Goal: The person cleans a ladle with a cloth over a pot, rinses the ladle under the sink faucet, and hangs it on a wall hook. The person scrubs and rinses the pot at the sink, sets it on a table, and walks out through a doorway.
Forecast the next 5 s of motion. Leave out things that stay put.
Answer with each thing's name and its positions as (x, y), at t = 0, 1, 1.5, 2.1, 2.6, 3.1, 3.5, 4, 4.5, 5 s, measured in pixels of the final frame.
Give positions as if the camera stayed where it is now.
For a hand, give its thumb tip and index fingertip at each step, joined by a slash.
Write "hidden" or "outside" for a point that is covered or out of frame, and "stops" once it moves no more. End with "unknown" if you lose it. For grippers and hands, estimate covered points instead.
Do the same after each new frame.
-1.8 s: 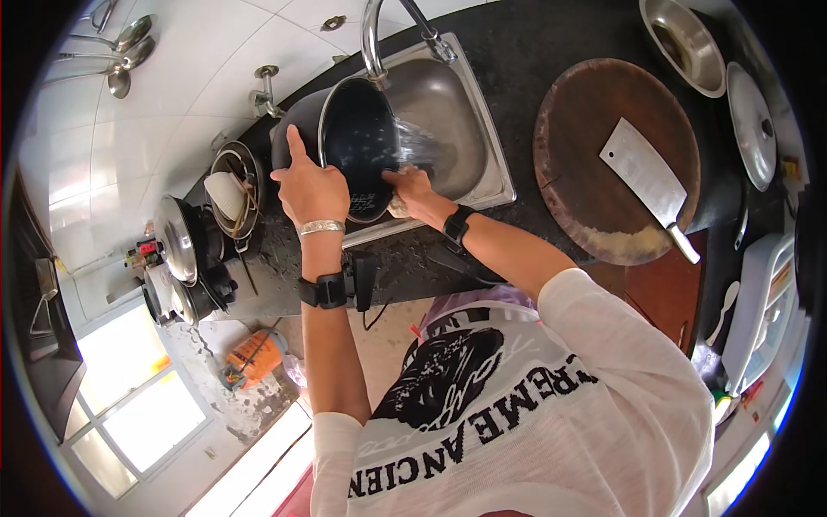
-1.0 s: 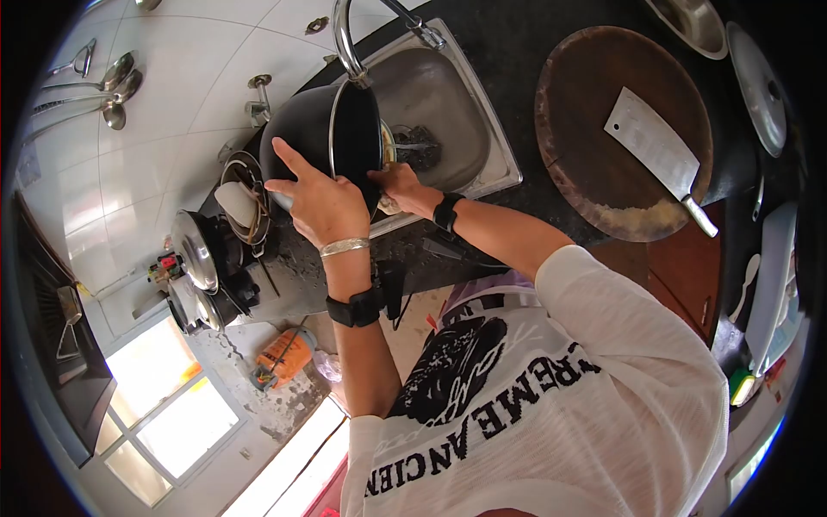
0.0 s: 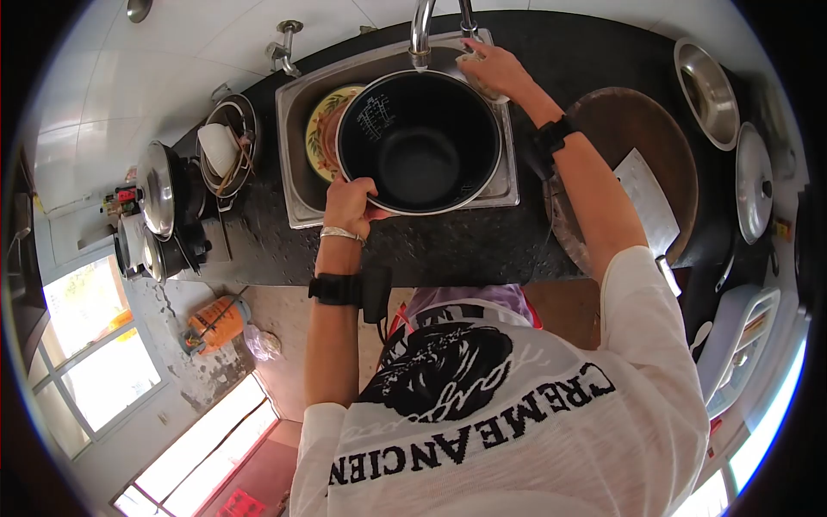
black inner cooker pot: (419, 142) (418, 146) (386, 158) (365, 181) (375, 199) (357, 200) (329, 223) (327, 194) (373, 148) (376, 154)
crumpled off-white dishcloth: (486, 85) (484, 79) (519, 97) (454, 142) (584, 140) (589, 145) stops
left hand: (374, 186)/(371, 170) (376, 196)/(373, 182) (352, 214)/(346, 200) (337, 253)/(330, 233) (346, 263)/(336, 246) (342, 260)/(334, 240) (305, 284)/(294, 261) (285, 268)/(252, 241) (229, 333)/(227, 311) (277, 390)/(272, 374)
right hand: (462, 59)/(469, 38) (454, 65)/(457, 60) (489, 74)/(493, 72) (443, 127)/(446, 131) (558, 155)/(578, 130) (424, 173)/(412, 124) (402, 226)/(396, 174) (411, 208)/(403, 188) (412, 196)/(389, 210) (406, 205)/(375, 220)

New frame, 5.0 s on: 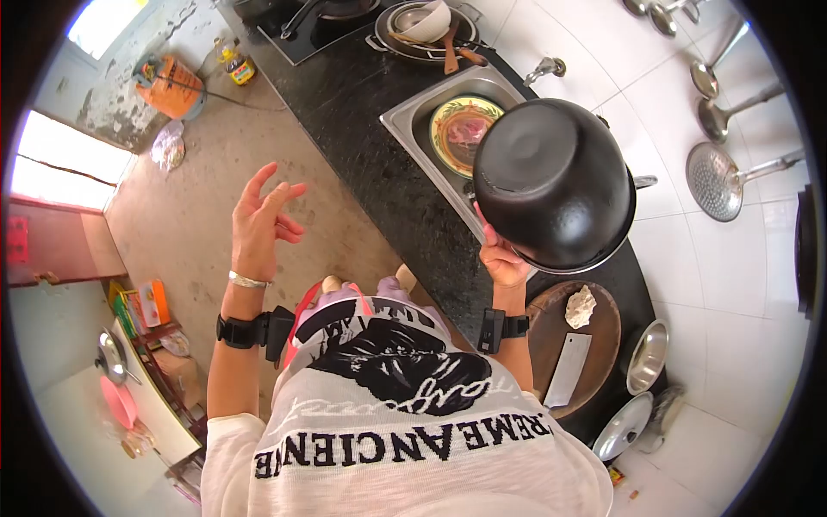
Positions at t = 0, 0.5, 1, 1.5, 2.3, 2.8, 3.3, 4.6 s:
black inner cooker pot: (554, 185) (504, 195) (270, 146) (121, 285) (130, 404) (144, 430) (126, 432) (153, 420)
left hand: (282, 184)/(277, 167) (173, 295)/(180, 286) (158, 366)/(160, 359) (110, 349)/(129, 347) (153, 417)/(153, 414) (155, 436)/(154, 436) (133, 434)/(133, 436) (163, 428)/(163, 428)
right hand: (519, 219)/(498, 201) (467, 245)/(449, 212) (310, 196)/(297, 186) (130, 269)/(126, 265) (111, 387)/(111, 380) (107, 356)/(112, 352) (107, 317)/(112, 316) (140, 317)/(145, 314)

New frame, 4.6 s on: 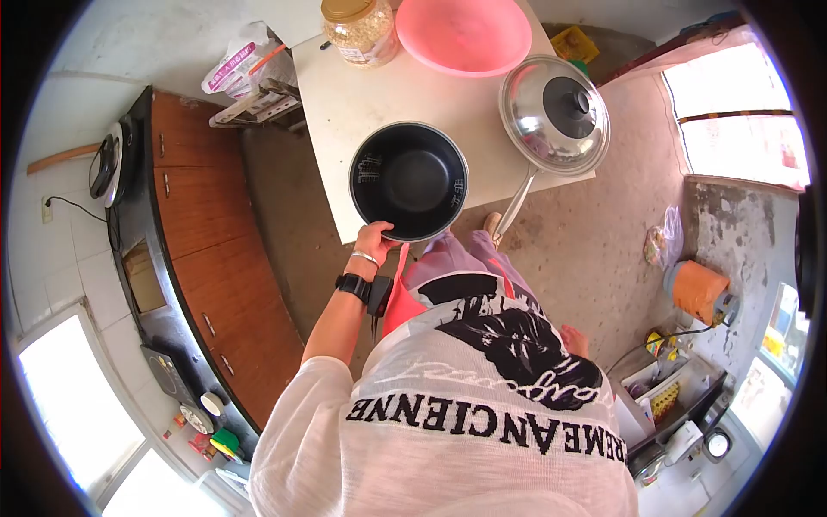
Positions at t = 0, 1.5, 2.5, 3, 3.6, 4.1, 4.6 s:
black inner cooker pot: (408, 181) (273, 368) (302, 313) (346, 292) (375, 214) (381, 189) (387, 184)
left hand: (389, 223)/(390, 222) (307, 381)/(307, 381) (315, 337)/(312, 334) (340, 319)/(337, 318) (356, 250)/(353, 248) (361, 223)/(358, 221) (365, 217)/(365, 215)
right hand: (564, 329)/(561, 323) (516, 290)/(514, 287) (532, 349)/(529, 344) (557, 341)/(553, 336) (526, 387)/(523, 382) (510, 398)/(507, 393) (513, 407)/(510, 402)

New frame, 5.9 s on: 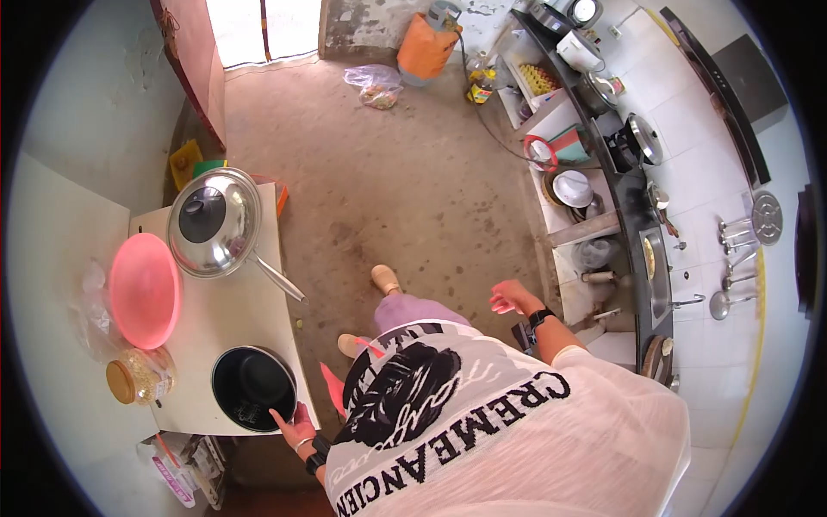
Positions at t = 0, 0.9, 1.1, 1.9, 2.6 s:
black inner cooker pot: (255, 386) (260, 366) (260, 366) hidden hidden
left hand: (268, 410)/(284, 403) (329, 276)/(342, 281) (315, 239)/(326, 241) (268, 61)/(272, 63) (245, 5)/(245, 8)
right hand: (494, 291)/(491, 290) (479, 173)/(475, 177) (456, 157)/(453, 161) (422, 84)/(421, 90) outside

